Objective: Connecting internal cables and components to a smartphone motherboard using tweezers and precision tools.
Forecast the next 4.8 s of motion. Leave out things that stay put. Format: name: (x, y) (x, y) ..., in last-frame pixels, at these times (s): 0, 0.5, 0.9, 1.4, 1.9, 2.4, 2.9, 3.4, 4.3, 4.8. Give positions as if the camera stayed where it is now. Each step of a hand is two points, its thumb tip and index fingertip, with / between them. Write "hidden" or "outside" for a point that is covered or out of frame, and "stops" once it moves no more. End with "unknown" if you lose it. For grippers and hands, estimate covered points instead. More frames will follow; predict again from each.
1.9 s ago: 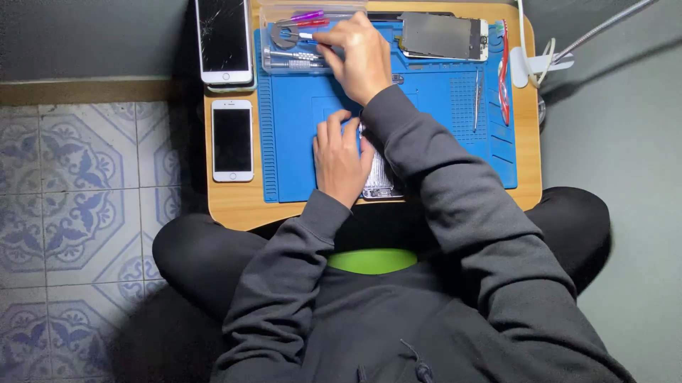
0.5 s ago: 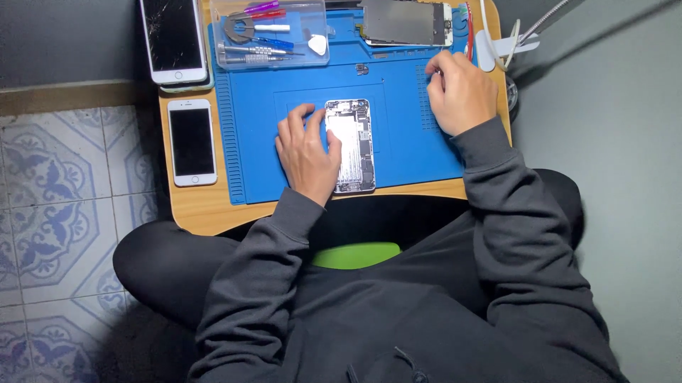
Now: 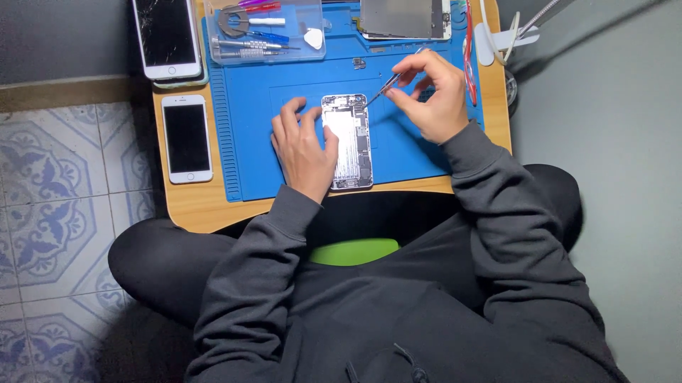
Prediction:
curved metal tweezers: (392, 81) (404, 86) (423, 80) (409, 75) (379, 71) (368, 66) (368, 66) (381, 92) (408, 111) (389, 141)
left hand: (324, 129)/(320, 115) (323, 129)/(319, 112) (323, 130)/(320, 114) (324, 130)/(321, 112) (317, 131)/(328, 121) (317, 130)/(327, 118) (317, 129)/(327, 116) (325, 114)/(323, 107) (330, 115)/(334, 119) (336, 116)/(340, 115)
right hand: (388, 88)/(394, 71) (394, 74)/(418, 68) (408, 70)/(393, 71) (391, 79)/(389, 63) (360, 70)/(361, 73) (353, 64)/(356, 69) (353, 64)/(355, 72) (358, 89)/(357, 92) (383, 105)/(385, 106) (361, 131)/(361, 130)

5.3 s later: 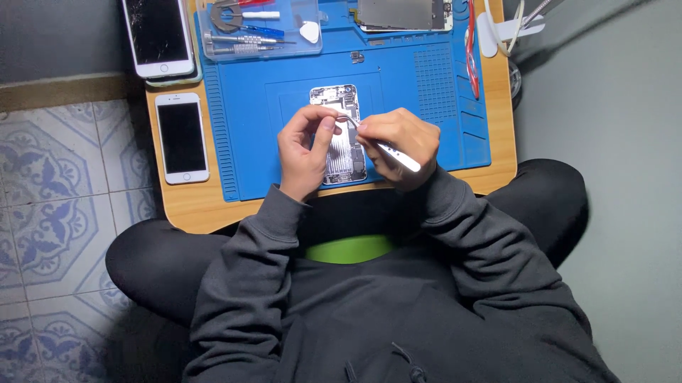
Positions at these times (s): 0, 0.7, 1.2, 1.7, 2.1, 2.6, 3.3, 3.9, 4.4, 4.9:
curved metal tweezers: (384, 146) (379, 149) (379, 148) (383, 141) (381, 143) (381, 142) (379, 130) (393, 106) (373, 88) (371, 90)
left hand: (332, 117)/(338, 115) (330, 118)/(337, 117) (334, 118)/(340, 115) (336, 120)/(342, 116) (336, 122)/(341, 117) (337, 121)/(343, 116) (337, 119)/(341, 120) (346, 118)/(330, 104) (345, 119)/(331, 99) (344, 118)/(333, 97)
right hand: (362, 137)/(354, 134) (359, 139)/(352, 137) (357, 139)/(353, 135) (358, 132)/(355, 132) (356, 134)/(355, 132) (356, 135)/(355, 133) (357, 122)/(355, 123) (367, 99)/(364, 100) (355, 85)/(354, 89) (352, 86)/(352, 90)

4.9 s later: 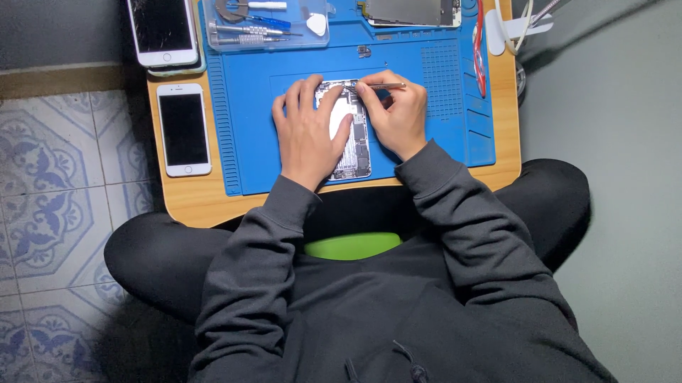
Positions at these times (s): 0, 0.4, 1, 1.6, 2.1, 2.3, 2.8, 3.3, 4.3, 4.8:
curved metal tweezers: (378, 86) (381, 86) (380, 86) (442, 56) (459, 55) (458, 54) (455, 76) (451, 70) stops
blue-handled screwdriver: (270, 21) (270, 21) (270, 21) (270, 21) (270, 21) (270, 21) (270, 21) (272, 22) (390, 76) (380, 79)
right hand: (359, 82)/(359, 86) (360, 82)/(359, 86) (361, 83)/(360, 86) (432, 51)/(432, 39) (460, 54)/(459, 51) (457, 60)/(456, 49) (452, 70)/(453, 55) (295, 16)/(293, 16) (386, 77)/(394, 62) (374, 89)/(384, 64)

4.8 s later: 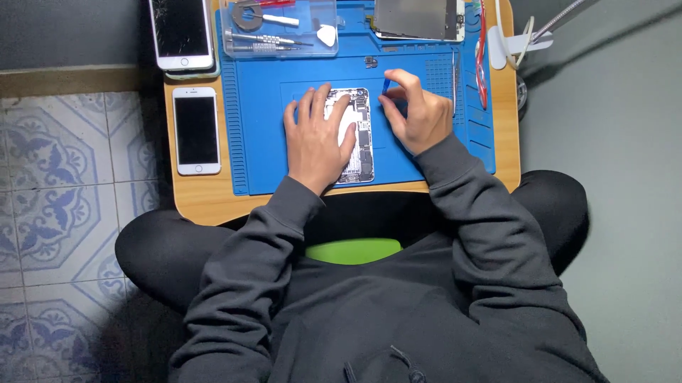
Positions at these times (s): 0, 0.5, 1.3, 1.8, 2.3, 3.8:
blue-handled screwdriver: (386, 86) (366, 69) (360, 71) stops
right hand: (380, 96)/(390, 72) (356, 82)/(372, 57) (354, 83)/(367, 59) (352, 85)/(365, 62) (349, 78)/(359, 64) (350, 74)/(354, 70)

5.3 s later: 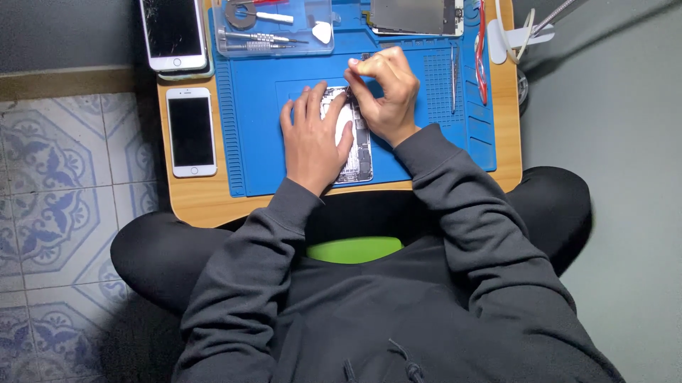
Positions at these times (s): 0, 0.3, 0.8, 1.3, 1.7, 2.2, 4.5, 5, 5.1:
opened smartphone chassis: (347, 135) (347, 135) (347, 135) (347, 135) (347, 135) (349, 153) (351, 134) stops
blue-handled screwdriver: (351, 77) (353, 77) (348, 72) (349, 65) (356, 57) (282, 30) stops
left hand: (348, 122)/(343, 97) (348, 123)/(342, 98) (348, 121)/(342, 96) (348, 121)/(342, 95) (348, 121)/(344, 95) (345, 128)/(337, 113) (356, 121)/(348, 96) stops
right hand: (347, 70)/(355, 72) (347, 73)/(361, 80) (345, 71)/(350, 73) (350, 68)/(348, 58) (351, 43)/(359, 49) (283, 24)/(284, 21) unknown

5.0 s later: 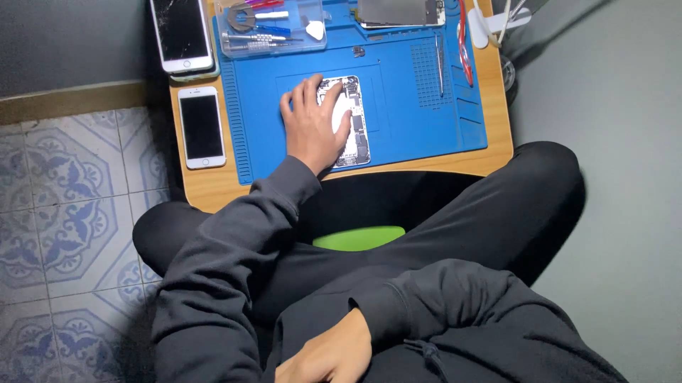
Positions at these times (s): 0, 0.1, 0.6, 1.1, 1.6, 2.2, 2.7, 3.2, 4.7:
opened smartphone chassis: (343, 121) (344, 120) (343, 121) (343, 121) (345, 119) (358, 121) (357, 113) (362, 110) (363, 111)
curved metal tweezers: (439, 64) (439, 64) (439, 64) (439, 55) (438, 47) (435, 59) (421, 64) (403, 71) (401, 73)
left hand: (347, 110)/(338, 87) (348, 109)/(339, 85) (347, 113)/(339, 85) (323, 133)/(333, 141) (330, 136)/(326, 142) (357, 135)/(360, 144) (365, 134)/(358, 122) (351, 133)/(341, 96) (348, 132)/(331, 99)

